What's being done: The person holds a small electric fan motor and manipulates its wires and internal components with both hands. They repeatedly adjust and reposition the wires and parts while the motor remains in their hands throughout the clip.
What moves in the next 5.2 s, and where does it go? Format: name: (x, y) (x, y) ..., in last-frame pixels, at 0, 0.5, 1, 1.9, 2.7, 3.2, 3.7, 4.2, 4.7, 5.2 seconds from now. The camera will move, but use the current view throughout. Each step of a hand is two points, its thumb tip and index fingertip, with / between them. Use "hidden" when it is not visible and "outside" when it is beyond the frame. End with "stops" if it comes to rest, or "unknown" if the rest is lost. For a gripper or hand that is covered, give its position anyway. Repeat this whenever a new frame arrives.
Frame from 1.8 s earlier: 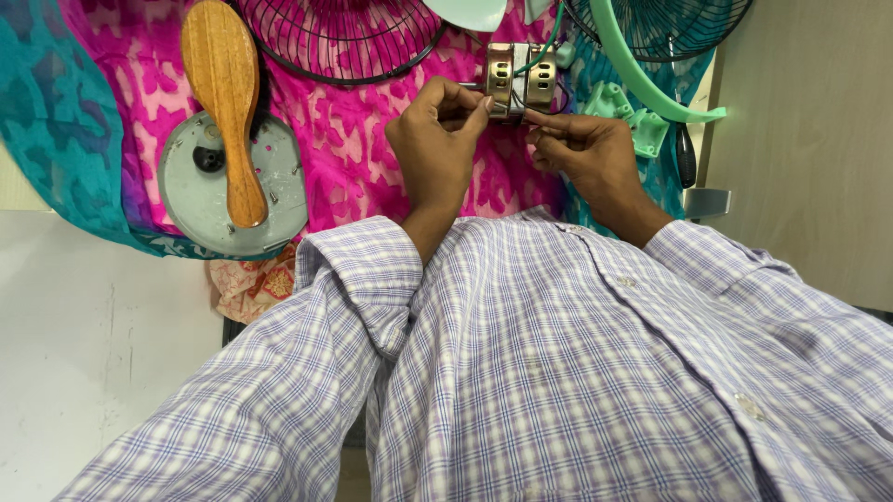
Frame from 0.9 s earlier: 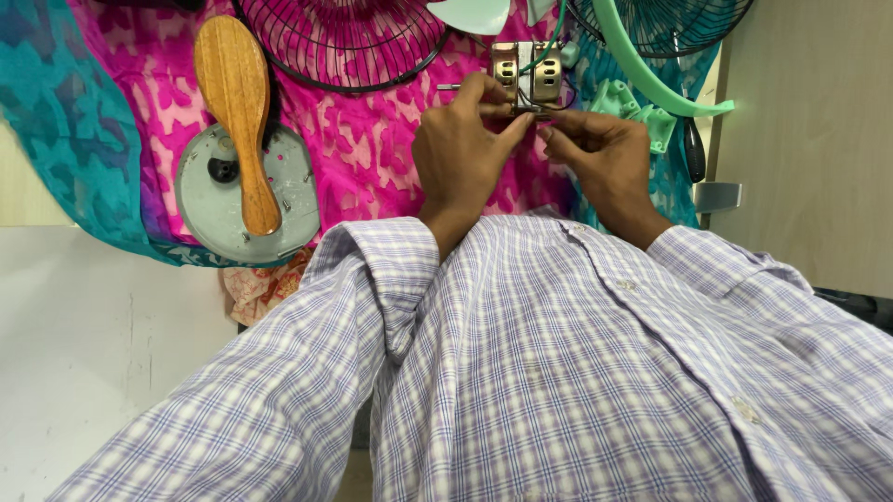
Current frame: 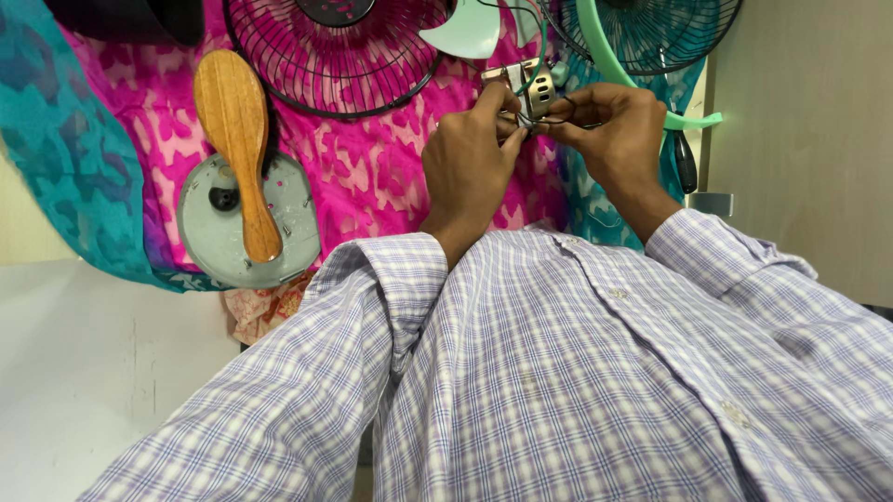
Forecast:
small metal fan motor with wires: (520, 95) (523, 92) (524, 87) (529, 94) (525, 118) stops
left hand: (525, 131)/(512, 110) (525, 131)/(517, 107) (530, 128)/(519, 106) (531, 131)/(509, 99) (526, 155)/(537, 66) (524, 159)/(533, 73) stops
right hand: (549, 120)/(558, 106) (557, 119)/(554, 103) (538, 93)/(549, 60) (538, 131)/(540, 62) (546, 153)/(545, 86) (543, 128)/(546, 87) (537, 130)/(546, 86) (538, 157)/(552, 95) (535, 137)/(550, 91) (536, 146)/(552, 90)

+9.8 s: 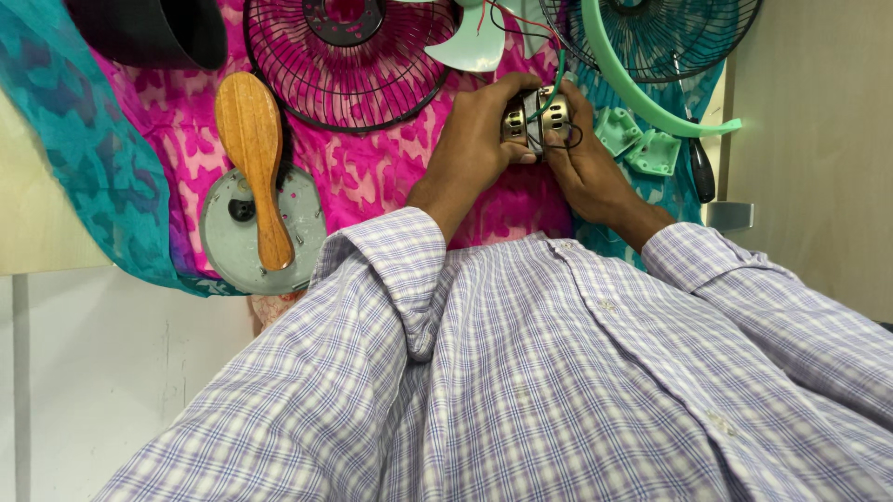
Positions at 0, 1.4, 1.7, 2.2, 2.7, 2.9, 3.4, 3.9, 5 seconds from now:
left hand: (537, 160)/(537, 81) (527, 154)/(540, 79) (531, 159)/(533, 79) (527, 163)/(535, 87) (518, 155)/(536, 87) (516, 158)/(537, 89) (533, 164)/(538, 93) (533, 161)/(535, 88) (523, 154)/(536, 87)
right hand: (549, 136)/(564, 81) (540, 158)/(558, 88) (544, 124)/(557, 75) (544, 155)/(564, 88) (542, 157)/(565, 95) (540, 155)/(567, 95) (548, 128)/(564, 85) (544, 152)/(565, 91) (543, 158)/(565, 92)

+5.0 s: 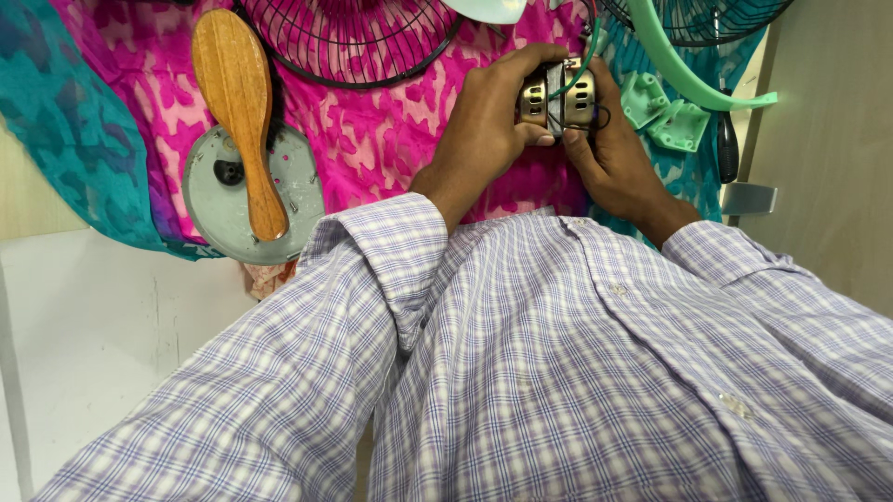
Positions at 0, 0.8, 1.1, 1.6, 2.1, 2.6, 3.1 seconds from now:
small metal fan motor with wires: (557, 99) (559, 95) (563, 96) (576, 82) (597, 77) (594, 82) (602, 103)
left hand: (545, 126)/(565, 51) (539, 109)/(515, 48) (533, 100)/(509, 100) (545, 81)/(541, 81) (495, 83)/(505, 81) (545, 84)/(517, 85) (567, 67)/(564, 89)
right hand: (565, 132)/(595, 58) (618, 104)/(606, 62) (627, 97)/(588, 90) (585, 111)/(587, 92) (606, 85)/(602, 90) (619, 86)/(591, 95) (666, 87)/(586, 93)

